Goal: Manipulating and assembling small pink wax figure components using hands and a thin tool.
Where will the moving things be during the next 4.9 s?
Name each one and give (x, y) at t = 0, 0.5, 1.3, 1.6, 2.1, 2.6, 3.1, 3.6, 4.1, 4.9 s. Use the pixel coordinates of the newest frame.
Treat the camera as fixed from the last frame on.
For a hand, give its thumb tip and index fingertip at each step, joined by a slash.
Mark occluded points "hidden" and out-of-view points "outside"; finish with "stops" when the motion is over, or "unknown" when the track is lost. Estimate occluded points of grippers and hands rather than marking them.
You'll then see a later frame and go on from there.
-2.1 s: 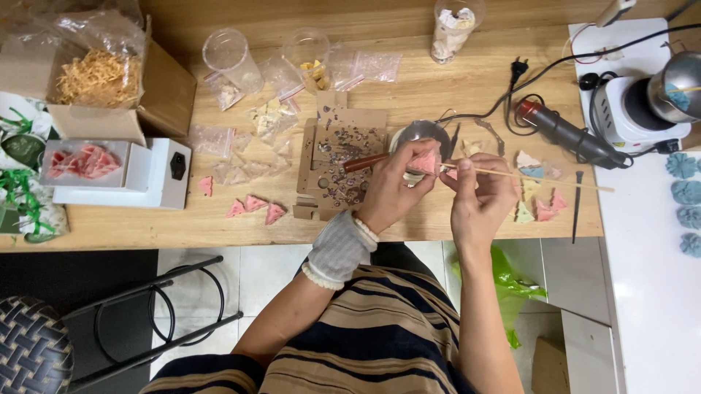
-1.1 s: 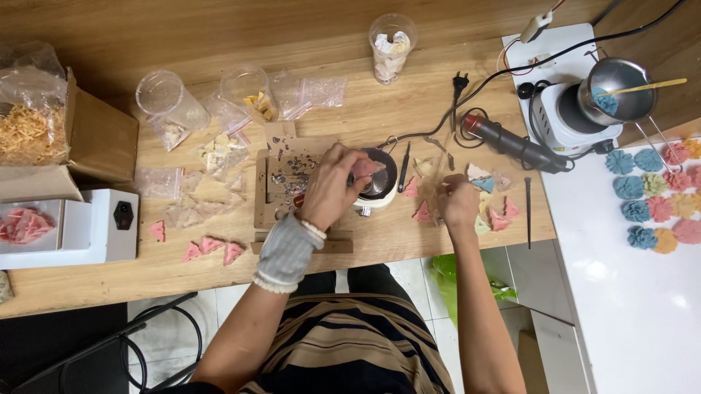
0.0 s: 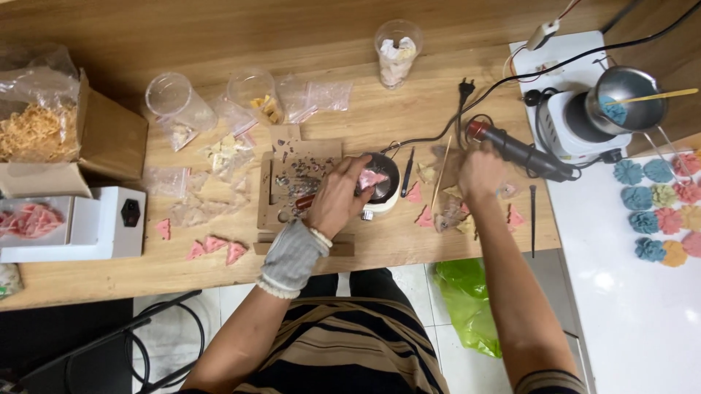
pink wax tree figure: (372, 177) (374, 176) (374, 177) (371, 170) (376, 174) (372, 156) (379, 185) (367, 206) (363, 191) (360, 192)
clear plastic tree mold: (372, 177) (374, 176) (374, 177) (371, 170) (376, 174) (372, 156) (379, 185) (367, 206) (363, 191) (360, 192)
flat metal tool with slotted ends: (424, 161) (409, 165) (424, 168) (405, 169) (432, 171) (454, 168) (442, 180) stops
left hand: (370, 191)/(366, 157) (372, 187)/(372, 160) (373, 184)/(375, 160) (375, 188)/(372, 160) (375, 186)/(373, 160) (370, 171)/(364, 152) (363, 187)/(387, 193) (367, 205)/(370, 196) (357, 193)/(357, 184) (352, 191)/(357, 191)
right hand: (467, 155)/(474, 158) (436, 170)/(432, 171) (431, 159)/(428, 165) (430, 169)/(429, 173) (433, 165)/(430, 173) (477, 172)/(469, 173) (389, 189)/(386, 172) (378, 205)/(376, 195) (384, 199)/(390, 188) (375, 194)/(384, 181)

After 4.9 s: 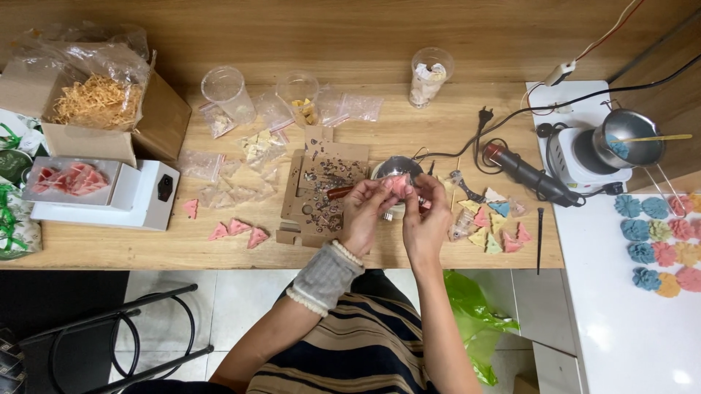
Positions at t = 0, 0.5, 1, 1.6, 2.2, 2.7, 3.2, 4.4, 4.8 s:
pink wax tree figure: (395, 185) (384, 171) (391, 167) (400, 162) (406, 171) (402, 172) (411, 167) (414, 170) (418, 172)
clear plastic tree mold: (395, 185) (384, 171) (391, 166) (401, 162) (406, 171) (402, 172) (409, 167) (228, 181) (255, 214)
left hand: (387, 184)/(391, 185) (369, 163)/(384, 165) (377, 160)/(390, 158) (390, 160)/(402, 149) (397, 165)/(405, 157) (402, 169)/(412, 160) (412, 170)/(415, 158) (236, 180)/(235, 164) (250, 220)/(248, 207)
right hand: (410, 187)/(419, 177) (420, 178)/(419, 180) (395, 174)/(398, 156) (399, 177)/(406, 161) (422, 170)/(419, 170) (412, 182)/(412, 171) (415, 178)/(418, 173) (424, 179)/(422, 173) (427, 178)/(432, 170)

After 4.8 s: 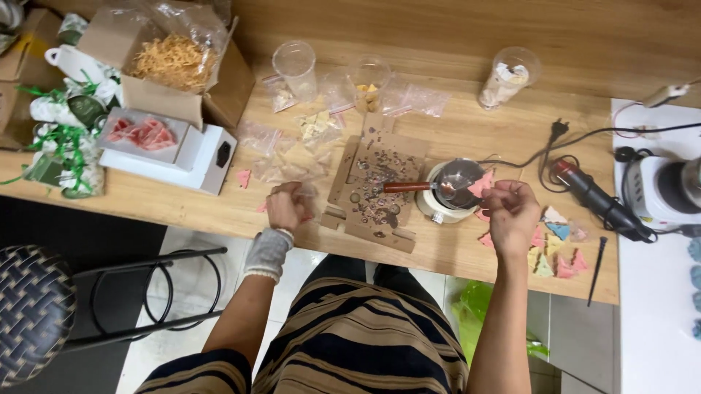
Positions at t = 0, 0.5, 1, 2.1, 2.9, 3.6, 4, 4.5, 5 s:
pink wax tree figure: (482, 184) (462, 178) (466, 173) (461, 175) (460, 177) (464, 186) (465, 181) (466, 181) (460, 182)
flat metal tool with slotted ends: (531, 207) (531, 207) (531, 207) (531, 207) (542, 215) (499, 183) (491, 185) stops
left hand: (297, 197)/(298, 184) (441, 176)/(456, 168) (453, 173)/(466, 177) (455, 161)/(471, 166) (452, 167)/(470, 167) (464, 188)/(477, 179) (462, 189)/(476, 177) (465, 189)/(478, 178) (458, 191)/(472, 181)
right hand: (490, 193)/(498, 185) (472, 189)/(474, 181) (474, 184)/(475, 184) (541, 232)/(548, 241) (555, 212)/(562, 211) (510, 196)/(508, 189) (504, 195)/(499, 192) (504, 196)/(499, 195) (509, 197)/(502, 196)

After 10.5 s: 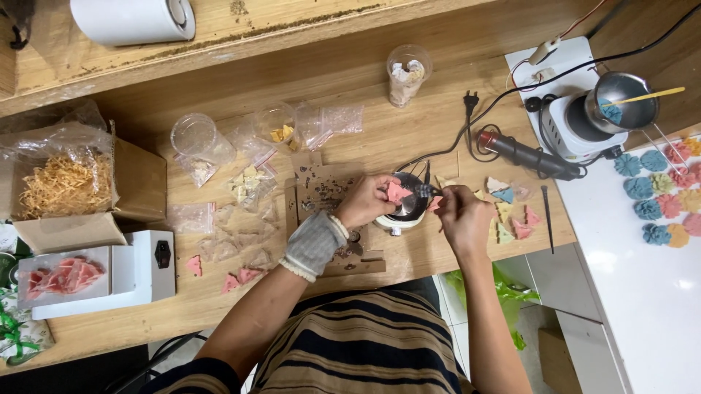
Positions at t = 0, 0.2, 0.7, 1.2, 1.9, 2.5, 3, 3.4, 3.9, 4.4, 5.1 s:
flat metal tool with slotted ends: (436, 193) (431, 194) (429, 198) (433, 198) (417, 198) (414, 203) (416, 193) (418, 191) (419, 192) stops
left hand: (394, 209)/(400, 181) (392, 209)/(399, 185) (397, 192)/(401, 167) (409, 195)/(411, 167) (394, 189)/(392, 179) (388, 195)/(395, 182) (395, 187)/(395, 185) (393, 193)/(399, 187) (398, 189)/(399, 185) stops
right hand: (448, 190)/(444, 192) (439, 193)/(436, 194) (440, 196)/(434, 198) (441, 195)/(434, 196) (430, 196)/(426, 198) (425, 200)/(424, 200) (422, 190)/(426, 192) (424, 189)/(425, 191) (424, 191)/(424, 191) (430, 189)/(430, 188) (433, 190)/(432, 188)

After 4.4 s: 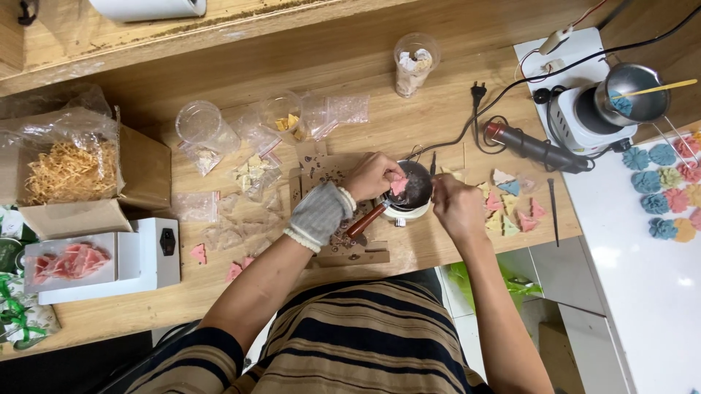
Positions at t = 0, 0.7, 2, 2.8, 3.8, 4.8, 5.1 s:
pink wax tree figure: (398, 185) (398, 187) (388, 180) (388, 183) (395, 203) (414, 184) (417, 187)
thin wooden skewer: (463, 163) (463, 163) (463, 163) (463, 163) hidden (509, 195) (485, 192)
flat metal tool with slotted ends: (425, 186) (426, 185) (465, 219) (490, 189) (479, 161) stops
left hand: (400, 179)/(403, 179) (402, 182)/(403, 180) (378, 179)/(384, 169) (384, 193)/(389, 172) (385, 217)/(385, 196) (413, 188)/(418, 169) (416, 194)/(421, 172)
right hand: (432, 182)/(432, 180) (436, 183)/(435, 181) (474, 223)/(469, 218) (481, 201)/(485, 192) (437, 167)/(437, 168) (508, 210)/(502, 189) (488, 206)/(486, 191)

